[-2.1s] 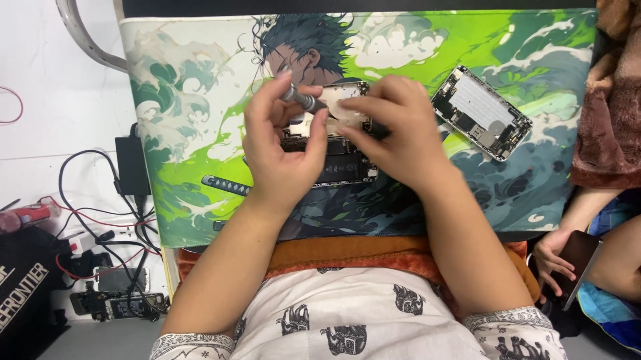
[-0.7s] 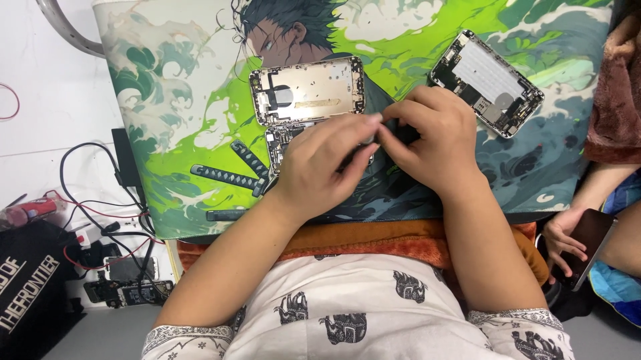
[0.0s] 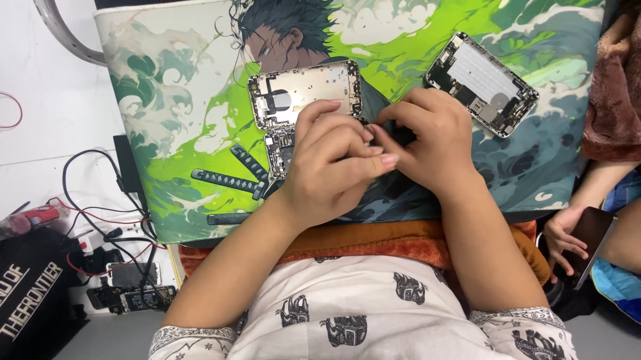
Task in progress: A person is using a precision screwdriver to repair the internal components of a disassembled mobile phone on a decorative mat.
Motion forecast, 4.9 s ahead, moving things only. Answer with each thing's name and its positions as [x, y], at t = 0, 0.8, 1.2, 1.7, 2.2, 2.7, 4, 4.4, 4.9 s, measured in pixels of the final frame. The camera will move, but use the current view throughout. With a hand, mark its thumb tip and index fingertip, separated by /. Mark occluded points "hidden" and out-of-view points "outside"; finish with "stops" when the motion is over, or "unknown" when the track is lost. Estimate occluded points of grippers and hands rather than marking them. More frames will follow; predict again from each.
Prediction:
gray precision screwdriver: [365, 143] [307, 105] [262, 72] [314, 110] [342, 136] [342, 135] [347, 141] [299, 121] [329, 126]
left hand: [386, 159]/[392, 164] [320, 122]/[305, 88] [285, 86]/[238, 50] [329, 125]/[305, 97] [354, 139]/[348, 115] [353, 139]/[347, 116] [353, 142]/[355, 122] [315, 129]/[288, 104] [341, 131]/[332, 104]
right hand: [376, 127]/[382, 124] [373, 124]/[379, 122] [372, 123]/[380, 120] [365, 129]/[368, 117] [362, 135]/[365, 134] [362, 133]/[362, 135] [358, 136]/[365, 136] [370, 122]/[373, 118] [366, 124]/[372, 121]

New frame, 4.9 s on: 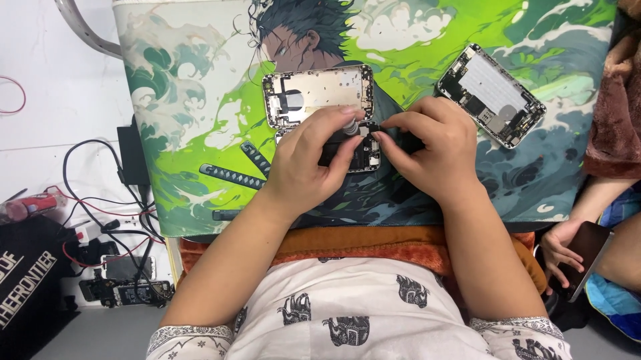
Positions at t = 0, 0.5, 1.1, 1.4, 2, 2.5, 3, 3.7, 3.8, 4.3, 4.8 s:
left hand: [359, 134]/[355, 106] [359, 135]/[358, 109] [364, 144]/[356, 120] [364, 142]/[356, 117] [358, 134]/[354, 111] [357, 133]/[355, 107] [360, 135]/[359, 111] [366, 147]/[374, 150] [375, 148]/[369, 155] [356, 141]/[351, 108] [367, 144]/[356, 113]
right hand: [381, 127]/[387, 126] [382, 129]/[387, 126] [370, 140]/[373, 141] [369, 138]/[370, 142] [384, 126]/[382, 119] [383, 126]/[383, 121] [384, 127]/[384, 121] [386, 132]/[387, 123] [385, 132]/[386, 123] [385, 131]/[387, 124] [375, 146]/[376, 138]

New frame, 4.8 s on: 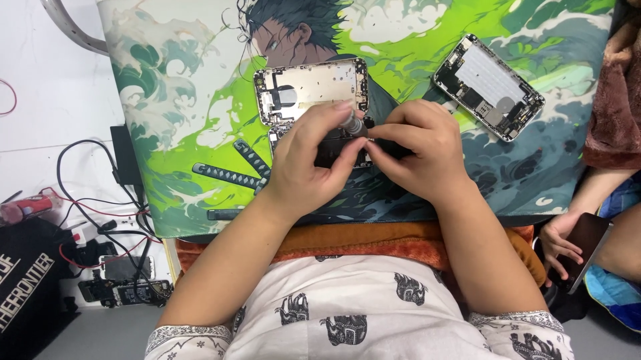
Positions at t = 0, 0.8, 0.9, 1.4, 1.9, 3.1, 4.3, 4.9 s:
gray precision screwdriver: [353, 125] [361, 136] [358, 144] [360, 143] [364, 145] [358, 149] [263, 71] [313, 106]
left hand: [361, 140]/[348, 107] [371, 153]/[381, 134] [367, 147]/[366, 126] [365, 152]/[360, 123] [368, 155]/[370, 128] [393, 182]/[378, 181] [280, 90]/[232, 51] [333, 120]/[293, 93]
right hand: [370, 142]/[371, 133] [372, 141]/[384, 140] [375, 153]/[377, 123] [383, 126]/[390, 121] [383, 128]/[390, 120] [382, 125]/[390, 122] [381, 123]/[386, 118] [370, 131]/[373, 116]

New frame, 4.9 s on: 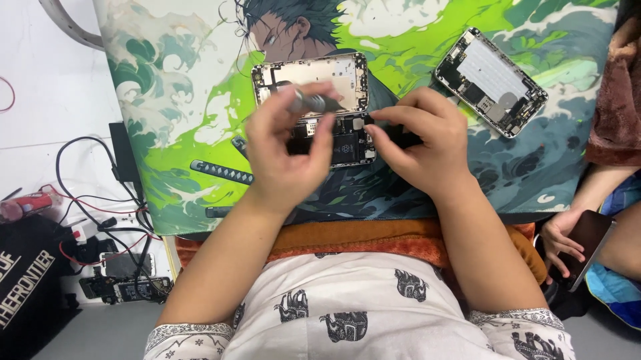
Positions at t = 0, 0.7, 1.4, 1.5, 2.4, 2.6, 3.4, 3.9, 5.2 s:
gray precision screwdriver: [314, 103] [350, 125] [348, 133] [356, 145] [368, 153] [364, 158] [342, 133] [279, 75] [350, 126]
left hand: [334, 118]/[295, 90] [361, 133]/[346, 108] [361, 144]/[351, 121] [368, 153]/[361, 129] [372, 157]/[383, 137] [392, 174]/[398, 175] [351, 145]/[335, 115] [297, 94]/[251, 55] [363, 135]/[343, 114]
right hand: [372, 129]/[375, 113] [370, 126]/[371, 125] [383, 136]/[388, 122] [396, 112]/[397, 117] [381, 119]/[394, 124] [380, 119]/[393, 125] [381, 123]/[391, 123] [380, 124]/[390, 123] [369, 132]/[370, 124]

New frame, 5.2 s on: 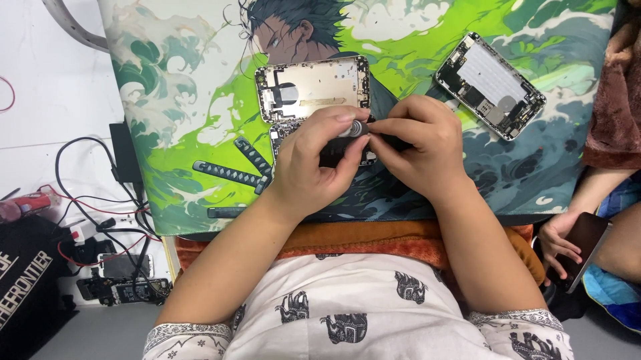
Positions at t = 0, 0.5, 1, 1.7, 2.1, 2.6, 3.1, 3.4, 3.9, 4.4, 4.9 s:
gray precision screwdriver: [354, 129] [348, 131] [334, 119] [340, 119] [351, 131] [353, 130] [330, 116] [336, 119] [342, 118] [342, 117] [343, 130]
left hand: [366, 138]/[347, 117] [362, 140]/[342, 119] [347, 132]/[327, 104] [351, 130]/[338, 101] [364, 136]/[350, 113] [365, 135]/[355, 114] [343, 121]/[329, 97] [347, 122]/[334, 97] [354, 122]/[344, 96] [372, 143]/[379, 151] [375, 150]/[366, 150]
right hand: [372, 135]/[373, 127] [362, 140]/[368, 117] [381, 126]/[386, 115] [382, 125]/[387, 115] [370, 133]/[372, 134] [365, 132]/[371, 133] [383, 120]/[386, 115] [381, 117]/[386, 119] stops

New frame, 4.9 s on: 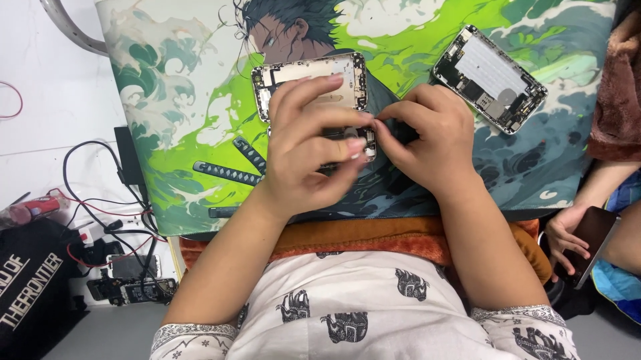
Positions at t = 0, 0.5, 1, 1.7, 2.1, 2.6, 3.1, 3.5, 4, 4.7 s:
gray precision screwdriver: [335, 131] [308, 100] [279, 67] [336, 120] [347, 126] [348, 131] [348, 132] [355, 135] [353, 132] [314, 111]
left hand: [369, 150]/[358, 151] [357, 139]/[371, 119] [298, 85]/[257, 45] [354, 127]/[326, 97] [364, 134]/[351, 109] [363, 134]/[350, 113] [364, 134]/[350, 117] [365, 138]/[356, 120] [365, 137]/[358, 116] [326, 118]/[309, 92]
right hand: [378, 121]/[385, 117] [381, 122]/[386, 117] [378, 121]/[383, 119] [371, 121]/[370, 112] [369, 125]/[369, 123] [368, 128]/[370, 127] [369, 126]/[370, 126] [367, 128]/[371, 127] [365, 130]/[369, 129] [370, 122]/[376, 124]

